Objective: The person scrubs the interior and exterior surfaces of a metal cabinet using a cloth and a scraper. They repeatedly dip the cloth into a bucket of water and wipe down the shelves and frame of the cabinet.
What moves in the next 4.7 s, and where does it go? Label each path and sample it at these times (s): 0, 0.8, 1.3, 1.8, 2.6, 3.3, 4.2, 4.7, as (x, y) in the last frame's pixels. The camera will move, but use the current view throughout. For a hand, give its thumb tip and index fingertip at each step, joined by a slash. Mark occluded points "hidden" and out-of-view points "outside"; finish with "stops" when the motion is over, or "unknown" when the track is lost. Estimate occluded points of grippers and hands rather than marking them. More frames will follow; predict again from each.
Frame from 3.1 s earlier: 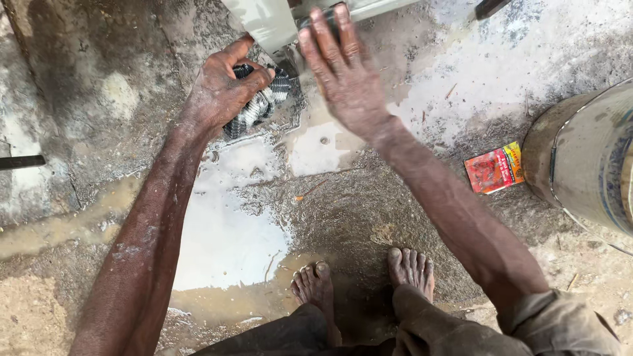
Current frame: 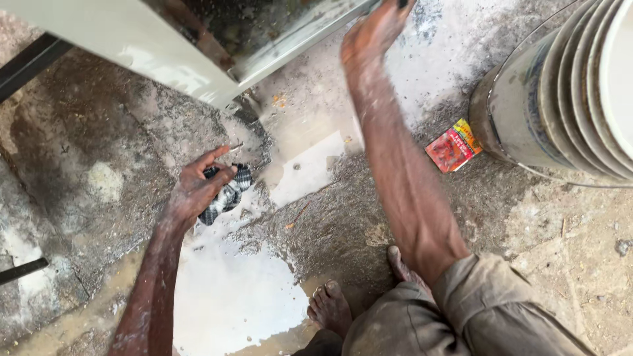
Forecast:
black and white striped cloth: (224, 193) (249, 204) (250, 209) (237, 200) outside (187, 106) (256, 221) (270, 221)
black sandpaper scraper pad: (401, 4) (347, 27) (351, 27) (401, 5) (428, 145) (403, 152) hidden hidden
left hand: (236, 173)/(228, 148) (263, 188)/(260, 167) (256, 183)/(260, 183) (243, 190)/(245, 170) (339, 11)/(358, 11) (171, 150)/(211, 126) (232, 211)/(246, 191) (265, 201)/(264, 200)
right hand: outside (349, 11)/outside (343, 16)/(335, 19) outside (441, 146)/(433, 137) (415, 153)/(409, 144) (550, 187)/(538, 148) (545, 173)/(531, 131)

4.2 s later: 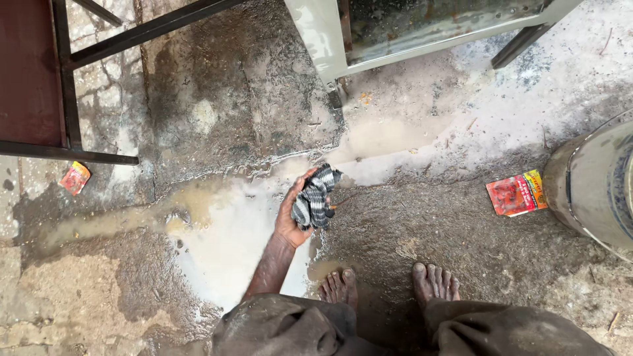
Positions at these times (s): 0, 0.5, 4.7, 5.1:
black and white striped cloth: (315, 198) (324, 205) (321, 104) (303, 99)
black sandpaper scraper pad: hidden hidden (405, 81) (465, 69)
left hand: (301, 181)/(317, 170) (327, 186)/(326, 185) (333, 84)/(322, 74) (323, 83)/(315, 71)
right hand: (625, 261)/(622, 223) (623, 245)/(621, 205) (426, 87)/(414, 49) (476, 70)/(492, 32)

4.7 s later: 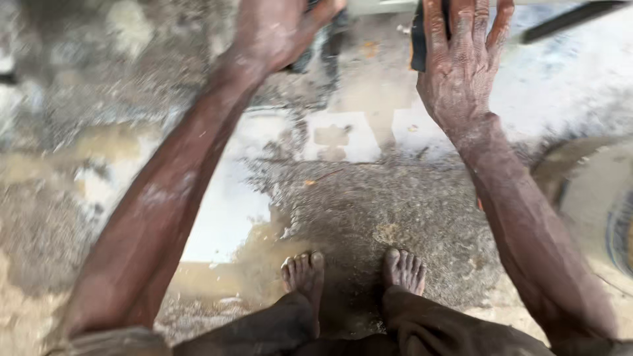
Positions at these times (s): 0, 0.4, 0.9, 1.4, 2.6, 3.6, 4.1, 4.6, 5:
black and white striped cloth: (312, 44) (289, 33) (287, 38) (287, 39) (298, 27) outside outside (369, 69) (446, 125)
black sandpaper scraper pad: (423, 36) (487, 35) (500, 38) (512, 30) hidden (479, 171) (471, 169) outside outside
left hand: (334, 19)/outside (323, 14)/outside (319, 15)/outside (319, 13)/outside (321, 16)/outside outside (318, 14)/outside (358, 82)/(382, 52) (485, 134)/(468, 120)
right hand: (444, 50)/outside (496, 39)/outside (496, 39)/(541, 6) (498, 50)/outside (403, 43)/outside (488, 177)/(489, 157) (485, 175)/(483, 154) (625, 202)/outside (628, 204)/outside

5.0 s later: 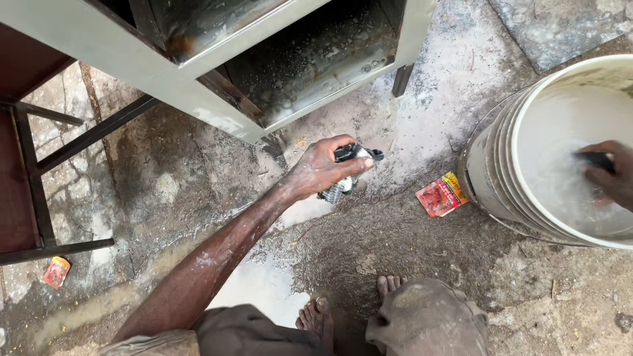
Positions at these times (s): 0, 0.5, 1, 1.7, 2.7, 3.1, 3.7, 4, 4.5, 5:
black and white striped cloth: (346, 170) (596, 138) (592, 111) outside (379, 69) (366, 114) (384, 88) (366, 65) (347, 89) (358, 81)
black sandpaper scraper pad: (595, 162) outside outside (630, 168) (630, 168) (570, 164) (458, 57) (415, 40) (415, 43) (420, 24)
left hand: (369, 166)/(364, 161) (588, 140)/(593, 128) (588, 124)/(594, 110) outside (372, 90)/(384, 80) (362, 120)/(374, 104) (398, 77)/(392, 65) (374, 61)/(362, 59) (344, 98)/(346, 81) (350, 98)/(357, 75)
right hand: (582, 163)/(583, 147) outside outside outside outside (571, 169)/(584, 155) (446, 68)/(472, 40) (396, 16)/outside (414, 33)/(439, 19) outside

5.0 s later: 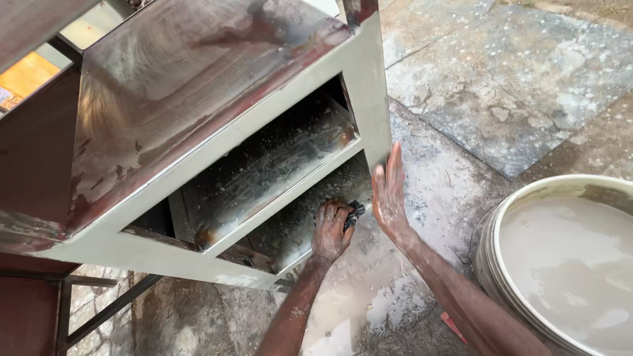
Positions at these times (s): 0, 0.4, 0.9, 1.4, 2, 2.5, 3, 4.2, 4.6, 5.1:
black and white striped cloth: (352, 213) (354, 212) (354, 214) (352, 216) (352, 212) (354, 212) (355, 215) hidden (372, 182) (377, 190)
black sandpaper scraper pad: (384, 173) (380, 177) (385, 143) (381, 151) (355, 23) (361, 33) (386, 202) (446, 254) (474, 301) (588, 283)
left hand: (349, 227)/(349, 208) (351, 227)/(350, 207) (352, 231)/(353, 212) (350, 231)/(351, 212) (353, 225)/(352, 207) (358, 225)/(353, 207) (353, 232)/(352, 212) (362, 98)/(390, 79) (379, 188)/(391, 180) (387, 214)/(390, 204)
right hand: (374, 160)/(396, 130) (370, 165)/(397, 134) (373, 147)/(397, 120) (375, 172)/(389, 149) (350, 64)/(381, 20) (344, 61)/(358, 16) (376, 195)/(398, 174) (458, 258)/(454, 232) (502, 303)/(485, 276) (597, 283)/(577, 263)

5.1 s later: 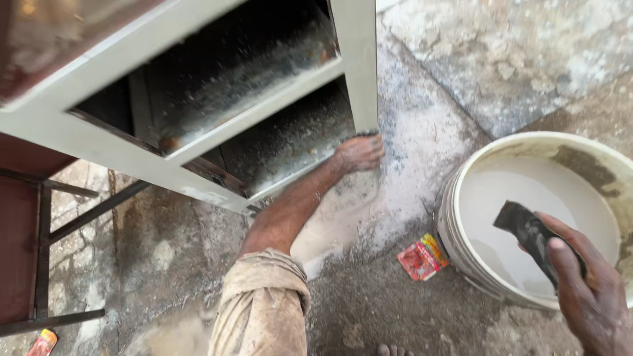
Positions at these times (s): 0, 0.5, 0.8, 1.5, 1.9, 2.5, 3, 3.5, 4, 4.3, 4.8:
black and white striped cloth: (364, 136) (316, 198) (303, 189) (317, 78) (322, 84) (310, 82) (302, 87) (293, 84) (295, 83) (298, 83) (305, 86)
black sandpaper scraper pad: (534, 240) (522, 218) (469, 146) (419, 16) outside hidden hidden hidden hidden hidden hidden
left hand: (369, 162)/(374, 153) (322, 192)/(323, 180) (310, 173)/(314, 161) (316, 97)/(309, 60) (319, 96)/(314, 66) (312, 92)/(308, 61) (302, 95)/(301, 70) (296, 94)/(293, 73) (299, 92)/(294, 70) (300, 93)/(297, 70) (308, 94)/(304, 67)
right hand: (542, 241)/(530, 223) (535, 211)/(523, 196) (474, 151)/(495, 112) (344, 63)/outside (362, 20)/outside (363, 97)/(402, 73) (379, 126)/(396, 129) (376, 145)/(378, 150) (362, 131)/(382, 134) (368, 142)/(385, 147) (369, 133)/(393, 133)

